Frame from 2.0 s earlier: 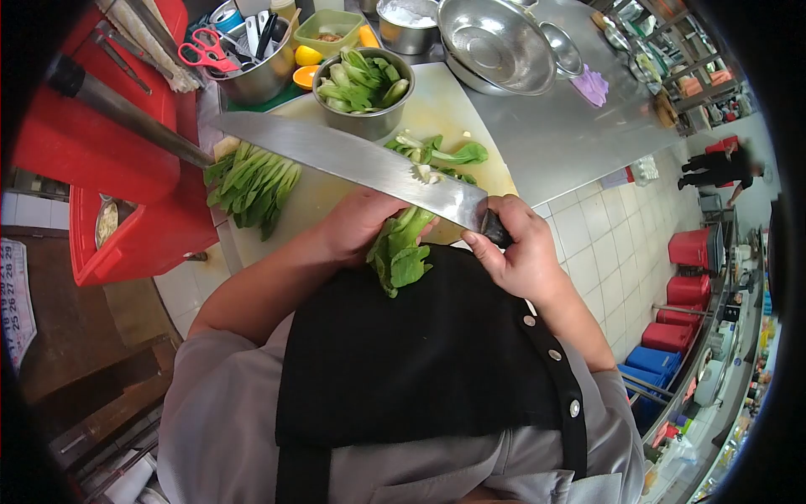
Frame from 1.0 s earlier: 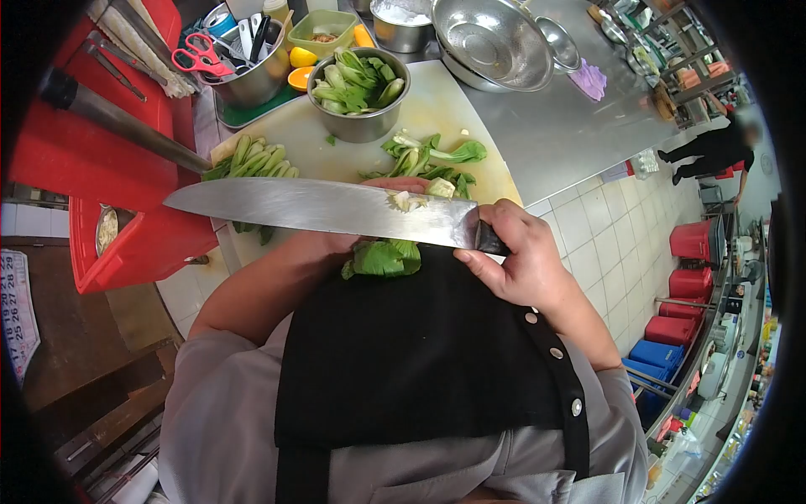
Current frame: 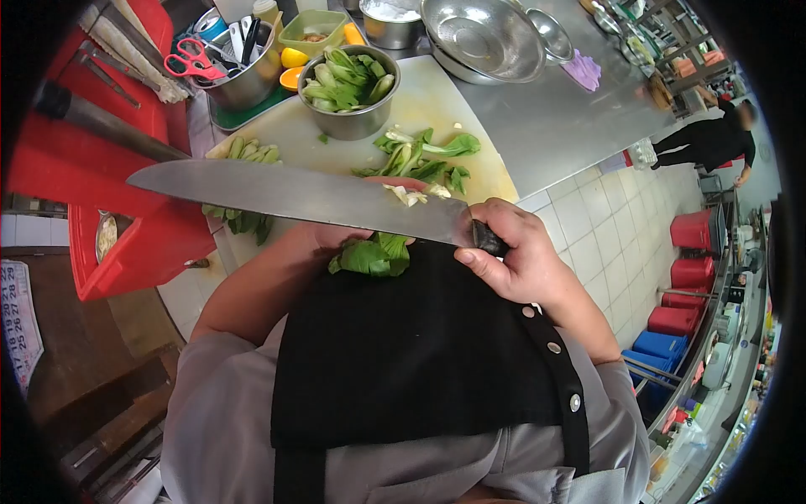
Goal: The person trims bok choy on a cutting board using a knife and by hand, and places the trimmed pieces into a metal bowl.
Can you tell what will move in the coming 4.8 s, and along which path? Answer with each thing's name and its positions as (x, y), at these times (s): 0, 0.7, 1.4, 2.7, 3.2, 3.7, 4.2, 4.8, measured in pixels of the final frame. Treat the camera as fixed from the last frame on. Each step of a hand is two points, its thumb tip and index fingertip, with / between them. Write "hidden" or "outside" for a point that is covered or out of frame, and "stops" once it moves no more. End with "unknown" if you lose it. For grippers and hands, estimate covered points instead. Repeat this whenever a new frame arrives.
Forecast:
large chef's knife: (340, 202) (402, 137) (346, 208) (355, 189) (389, 126) (346, 201) (354, 176) (361, 165)
leafy bok choy: (384, 246) (411, 217) (427, 244) (409, 238) (395, 228) (397, 240) (386, 240) (377, 242)
left hand: (371, 240)/(425, 185) (398, 165)/(418, 159) (414, 167)/(440, 156) (402, 173)/(438, 163) (403, 175)/(429, 167) (395, 182)/(434, 161) (401, 180)/(436, 169) (403, 192)/(429, 171)
right hand: (458, 256)/(470, 225) (475, 226)/(485, 214) (450, 253)/(464, 217) (459, 240)/(476, 209) (471, 224)/(485, 202) (448, 242)/(466, 209) (455, 240)/(471, 210) (459, 243)/(473, 216)

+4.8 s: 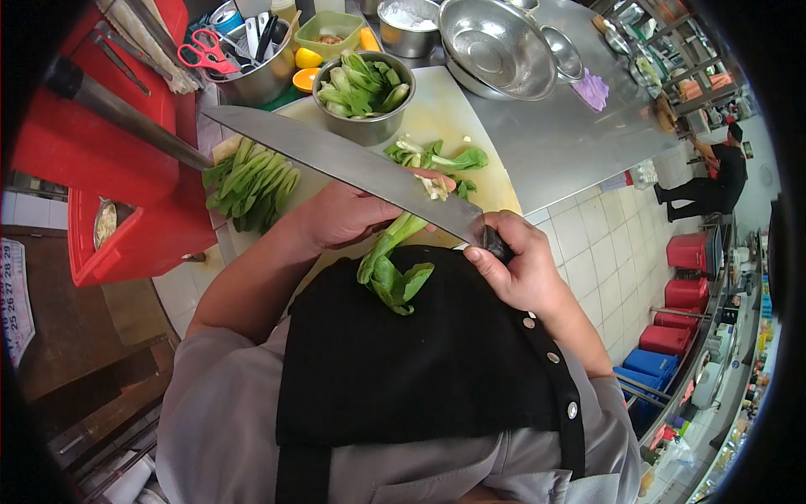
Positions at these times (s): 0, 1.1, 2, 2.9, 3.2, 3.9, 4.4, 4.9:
large chef's knife: (374, 174) (417, 179) (484, 159) (555, 188) (563, 190) (537, 173) stops
leafy bok choy: (388, 252) hidden hidden (317, 231) stops
loose bok choy leaf: hidden hidden hidden hidden hidden (430, 200) (448, 219) (448, 219)
left hand: (416, 205)/(442, 185) (405, 232)/(421, 209) (424, 225)/(424, 166) (458, 196)/(442, 141) (443, 165)/(432, 119) (415, 224)/(400, 221) (314, 103)/(306, 74) (329, 92)/(320, 81)
right hand: (466, 257)/(481, 231) (474, 240)/(490, 222) (516, 243)/(516, 232) (568, 271)/(564, 259) (584, 269)/(578, 261) (565, 255)/(562, 250) (556, 262)/(557, 260) (554, 259)/(554, 258)

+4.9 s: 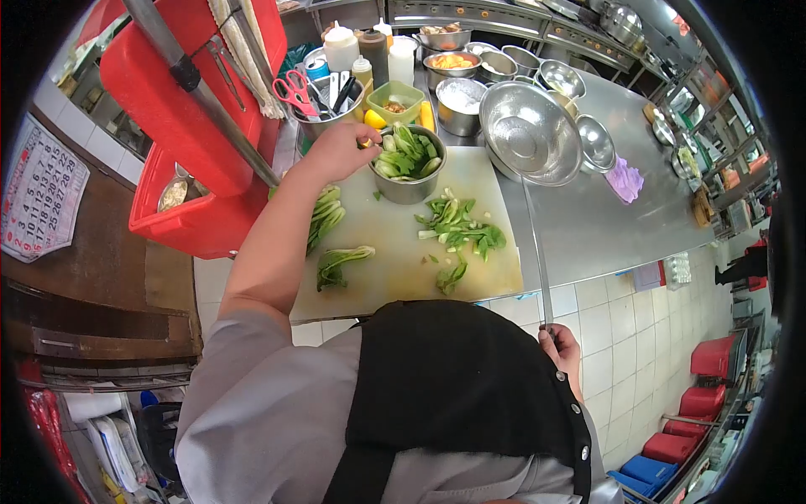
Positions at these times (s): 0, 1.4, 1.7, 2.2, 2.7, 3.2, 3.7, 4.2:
large chef's knife: (540, 256) (518, 255) (512, 250) (500, 258) (518, 231) (406, 223) (396, 229) (440, 201)
slender bok choy: hidden hidden hidden (405, 129) (414, 195) (421, 267) (463, 234) (431, 247)
left hand: (377, 154)/(374, 143) (396, 184)/(397, 167) (387, 135)/(378, 121) (399, 118)/(406, 107) (418, 162)/(439, 162) (451, 237)/(470, 228) (443, 255)/(460, 231) (432, 243)/(448, 238)
right hand: (540, 332)/(543, 332) (524, 327)/(528, 325) (518, 325)/(521, 323) (503, 330)/(509, 328) (525, 300)/(527, 299) (475, 286)/(491, 263) (464, 287)/(482, 262) (482, 281)/(492, 274)

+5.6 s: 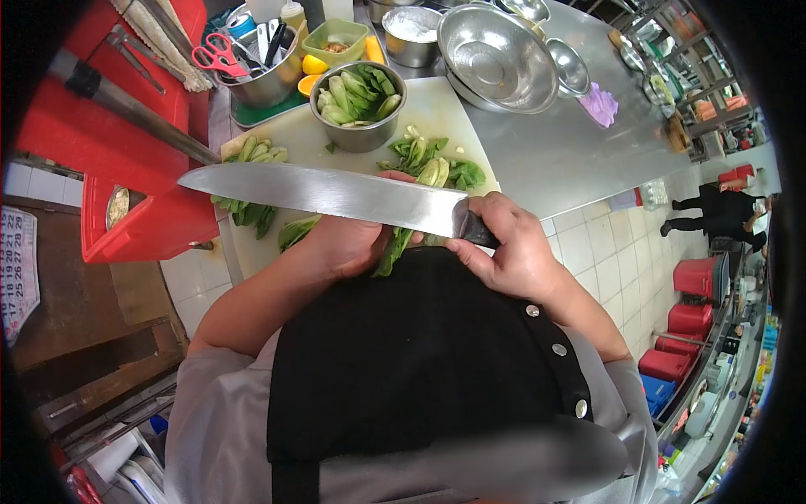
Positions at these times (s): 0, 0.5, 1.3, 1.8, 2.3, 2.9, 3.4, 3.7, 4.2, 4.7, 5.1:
large chef's knife: (356, 198) (363, 182) (360, 184) (365, 173) (376, 164) (381, 158) (377, 185) stops
slender bok choy: (403, 234) (402, 226) (394, 228) (394, 219) (385, 217) (384, 220) (393, 219) (408, 221) (403, 217) (393, 214) (388, 213)
left hand: (398, 184)/(417, 185) (406, 188)/(421, 189) (397, 184)/(412, 183) (399, 185)/(414, 180) (407, 189)/(419, 187) (409, 195)/(422, 189) (410, 178)/(427, 159) (406, 172)/(424, 159) (411, 171)/(417, 153) (411, 175)/(418, 156) (408, 177)/(415, 156)
right hand: (453, 245)/(471, 209) (456, 240)/(476, 206) (457, 246)/(473, 212) (461, 239)/(480, 206) (472, 243)/(487, 216) stops

